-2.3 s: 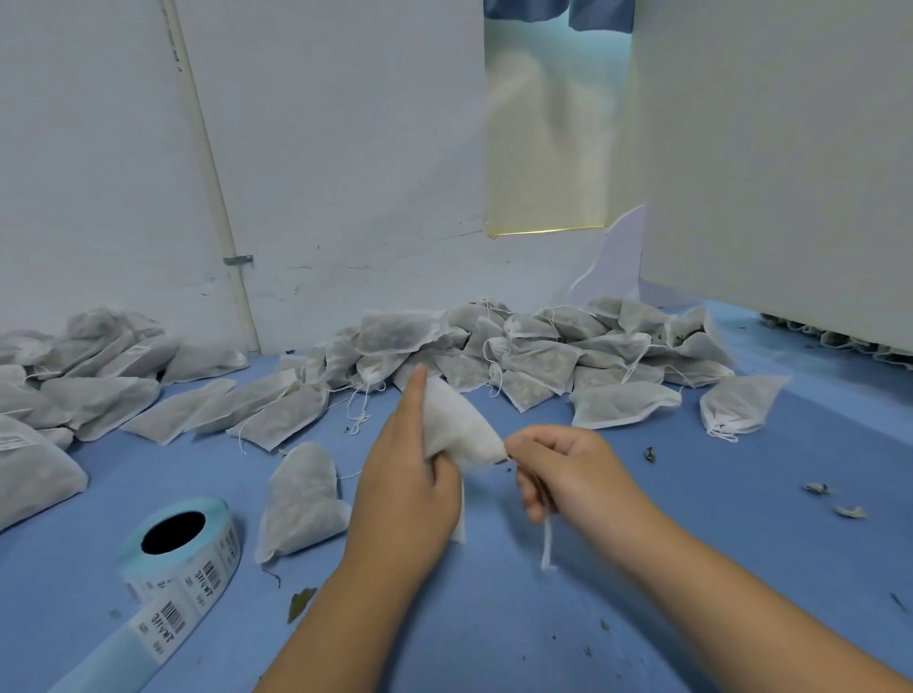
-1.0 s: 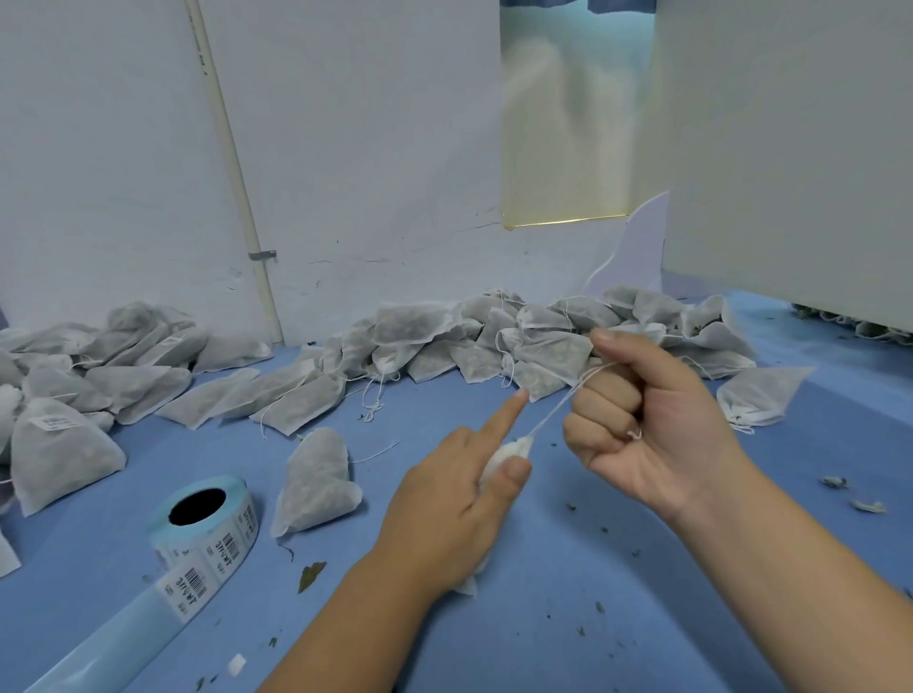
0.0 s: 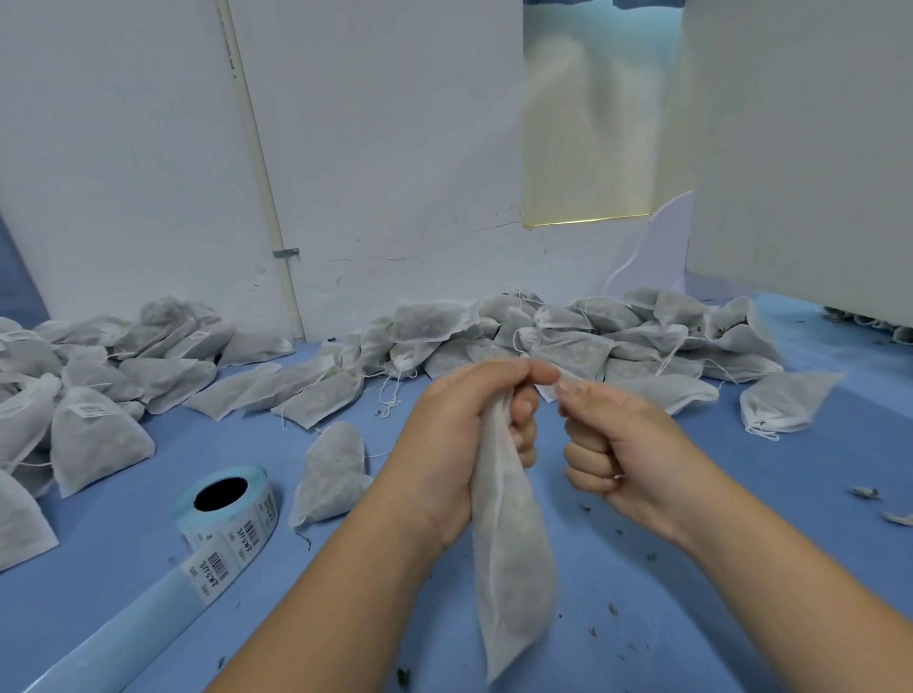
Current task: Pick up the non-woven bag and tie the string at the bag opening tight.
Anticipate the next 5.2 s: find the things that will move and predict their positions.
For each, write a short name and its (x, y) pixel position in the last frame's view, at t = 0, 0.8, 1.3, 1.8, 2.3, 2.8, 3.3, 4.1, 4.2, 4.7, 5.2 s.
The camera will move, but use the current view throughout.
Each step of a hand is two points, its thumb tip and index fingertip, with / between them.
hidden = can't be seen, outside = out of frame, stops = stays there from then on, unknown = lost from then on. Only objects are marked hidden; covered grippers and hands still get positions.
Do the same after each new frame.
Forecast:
white non-woven drawstring bag: (511, 536) (430, 535) (453, 565) (425, 574) (429, 578) (402, 577) (411, 571) (435, 555) (434, 554) (435, 551) (450, 563)
left hand: (539, 371)/(565, 387) (502, 391)/(500, 441) (520, 427)/(527, 457) (480, 431)/(473, 447) (495, 441)/(481, 469) (511, 451)/(514, 480) (532, 462)/(510, 479) (514, 413)/(508, 448) (515, 413)/(504, 448) (516, 422)/(511, 443) (514, 420)/(506, 455)
right hand: (561, 387)/(566, 408) (526, 417)/(515, 428) (509, 444)/(509, 455) (495, 445)/(497, 457) (492, 452)/(497, 462) (510, 464)/(519, 485) (528, 478)/(516, 488) (514, 438)/(497, 440) (514, 438)/(494, 443) (508, 441)/(514, 473) (511, 439)/(511, 449)

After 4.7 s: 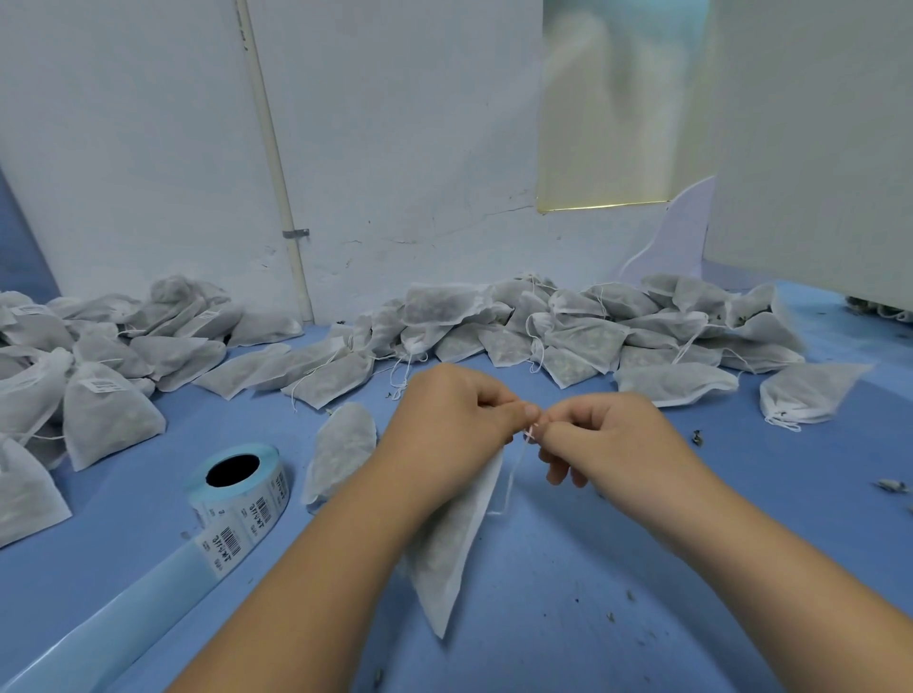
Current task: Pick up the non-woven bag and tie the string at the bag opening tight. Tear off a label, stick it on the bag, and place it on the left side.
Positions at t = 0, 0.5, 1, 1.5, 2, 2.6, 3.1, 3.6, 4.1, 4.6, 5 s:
white non-woven drawstring bag: (451, 532) (466, 544) (491, 544) (514, 546) (446, 523) (425, 490) (443, 502) (474, 503) (500, 467) (358, 498) (93, 546)
left hand: (536, 403)/(530, 425) (533, 402)/(524, 437) (527, 403)/(527, 432) (547, 402)/(557, 428) (509, 391)/(514, 420) (501, 372)/(499, 392) (520, 413)/(501, 434) (510, 442)/(482, 468) (513, 408)/(523, 429) (351, 468)/(367, 455) (106, 544)/(144, 520)
right hand: (527, 423)/(533, 455) (530, 421)/(530, 430) (535, 424)/(517, 428) (545, 414)/(540, 438) (559, 415)/(574, 418) (579, 409)/(585, 414) (586, 411)/(629, 415) (559, 377)/(569, 396) (499, 460)/(501, 456) (387, 632)/(357, 493) (303, 636)/(279, 562)

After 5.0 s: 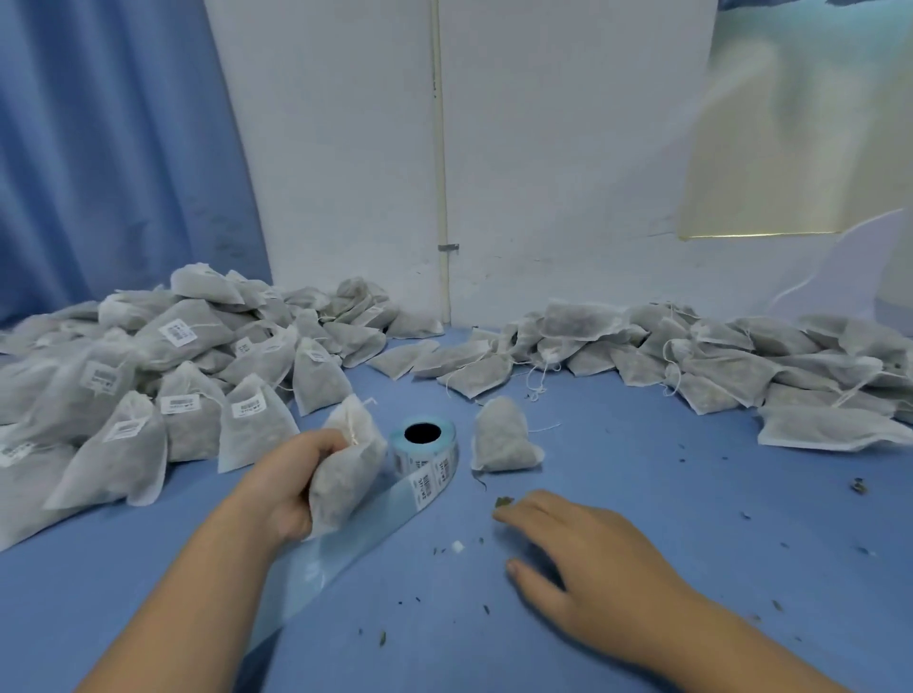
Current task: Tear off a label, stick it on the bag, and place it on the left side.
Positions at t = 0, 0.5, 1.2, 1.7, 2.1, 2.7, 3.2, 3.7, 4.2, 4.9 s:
white non-woven drawstring bag: (347, 466) (357, 486) (368, 501) (383, 510) (387, 539) (378, 505) (501, 572) (535, 594) (513, 555) (515, 556)
white barcode label: (425, 486) hidden hidden hidden hidden (484, 486) (516, 449) (518, 451) (524, 475) (530, 487)
left hand: (356, 466)/(373, 456) (369, 476)/(389, 472) (372, 491)/(363, 487) (380, 493)/(375, 482) (398, 490)/(392, 497) (367, 460)/(358, 470) (495, 523)/(513, 519) (531, 550)/(533, 530) (506, 523)/(510, 501) (517, 525)/(515, 492)
right hand: (500, 557)/(476, 503) (422, 489)/(426, 495) (418, 486)/(418, 498) (430, 492)/(426, 511) (431, 489)/(457, 513) (508, 492)/(501, 508) (527, 462)/(511, 474) (537, 469)/(528, 479) (549, 487)/(542, 470) (550, 501)/(543, 475)

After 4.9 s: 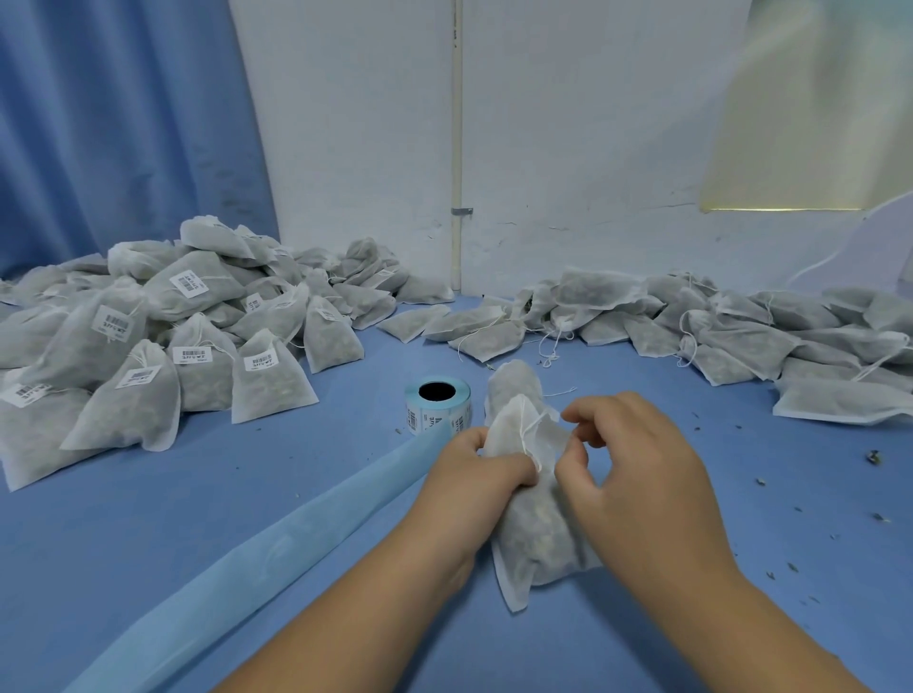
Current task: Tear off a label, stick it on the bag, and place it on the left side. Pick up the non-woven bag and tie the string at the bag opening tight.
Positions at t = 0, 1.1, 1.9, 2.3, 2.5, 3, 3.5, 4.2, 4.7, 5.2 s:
white non-woven drawstring bag: (534, 507) (533, 509) (511, 493) (551, 509) (560, 512) (506, 470) (421, 412) (315, 248) stops
white barcode label: (552, 440) hidden hidden (545, 455) (556, 453) (499, 399) (364, 346) (272, 214) hidden hidden
left hand: (538, 477)/(534, 447) (550, 448)/(555, 429) (509, 458)/(527, 439) (551, 468)/(556, 424) (565, 468)/(581, 460) (507, 426)/(515, 405) (374, 372)/(386, 366) (310, 354)/(327, 350) (438, 387)/(451, 375) (661, 407)/(687, 398)
right hand: (572, 454)/(567, 428) (557, 476)/(531, 453) (518, 483)/(494, 433) (548, 455)/(547, 451) (558, 441)/(558, 453) (502, 453)/(482, 454) (352, 375)/(358, 383) (326, 264)/(326, 269) (538, 403)/(510, 392) (770, 414)/(748, 406)

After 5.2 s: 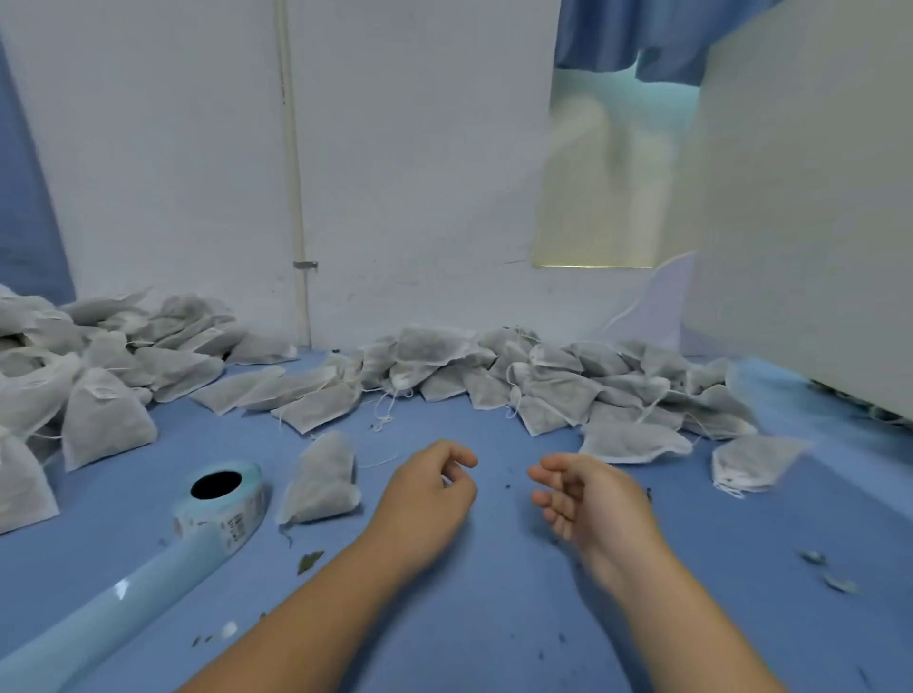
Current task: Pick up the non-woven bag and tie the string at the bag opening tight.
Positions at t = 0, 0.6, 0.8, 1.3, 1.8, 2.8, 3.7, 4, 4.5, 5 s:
white non-woven drawstring bag: (633, 442) (633, 442) (633, 442) (614, 449) (493, 462) (467, 467) (486, 500) (484, 542) (485, 523) (461, 518)
left hand: (461, 475)/(480, 466) (458, 473)/(478, 470) (461, 476)/(478, 473) (467, 476)/(480, 476) (505, 484)/(511, 428) (511, 504)/(544, 457) (523, 463)/(521, 488) (539, 450)/(542, 477) (529, 422)/(551, 441) (530, 449)/(535, 469)
right hand: (555, 471)/(537, 465) (626, 469)/(623, 463) (666, 457)/(666, 424) (653, 468)/(655, 474) (505, 457)/(516, 497) (515, 479)/(548, 498) (558, 453)/(555, 465) (546, 459)/(547, 473) (536, 461)/(539, 487) (548, 456)/(528, 460)

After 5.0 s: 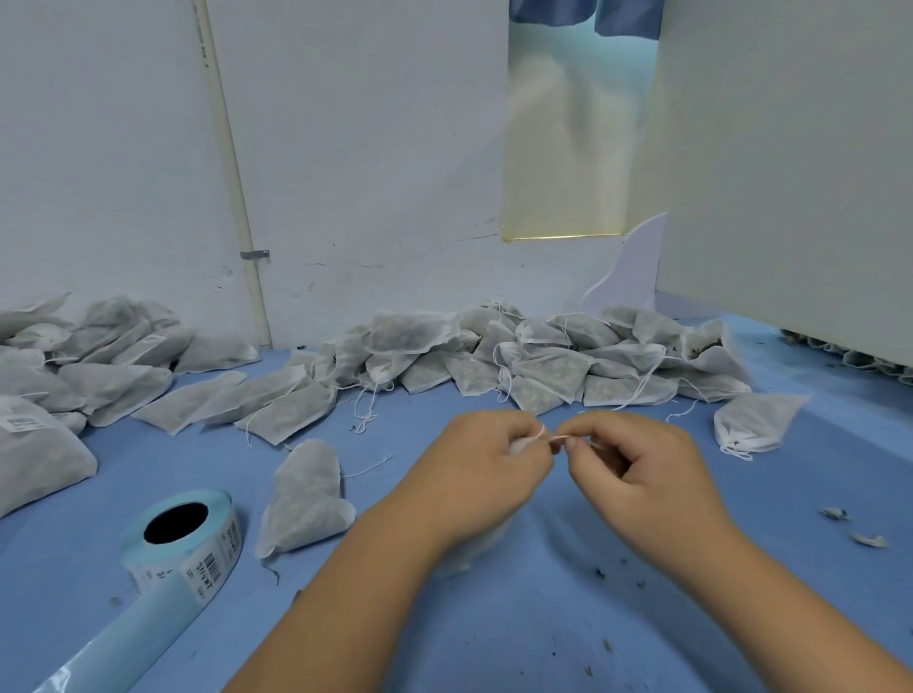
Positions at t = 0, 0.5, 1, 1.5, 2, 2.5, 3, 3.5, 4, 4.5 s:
white non-woven drawstring bag: (478, 529) (502, 572) (486, 578) (478, 589) (455, 587) (452, 585) (462, 559) (470, 549) (463, 546) (462, 539)
left hand: (545, 439)/(554, 461) (546, 434)/(543, 465) (536, 438)/(538, 454) (543, 463)/(532, 491) (550, 471)/(555, 500) (558, 487)/(549, 498) (563, 456)/(544, 470) (563, 441)/(541, 467) (557, 450)/(536, 473) (545, 431)/(542, 468)
right hand: (570, 445)/(548, 453) (576, 429)/(571, 440) (552, 447)/(544, 448) (542, 474)/(548, 485) (564, 491)/(558, 499) (573, 502)/(561, 503) (552, 461)/(549, 451) (558, 463)/(543, 455) (545, 471)/(545, 490) (546, 466)/(542, 485)

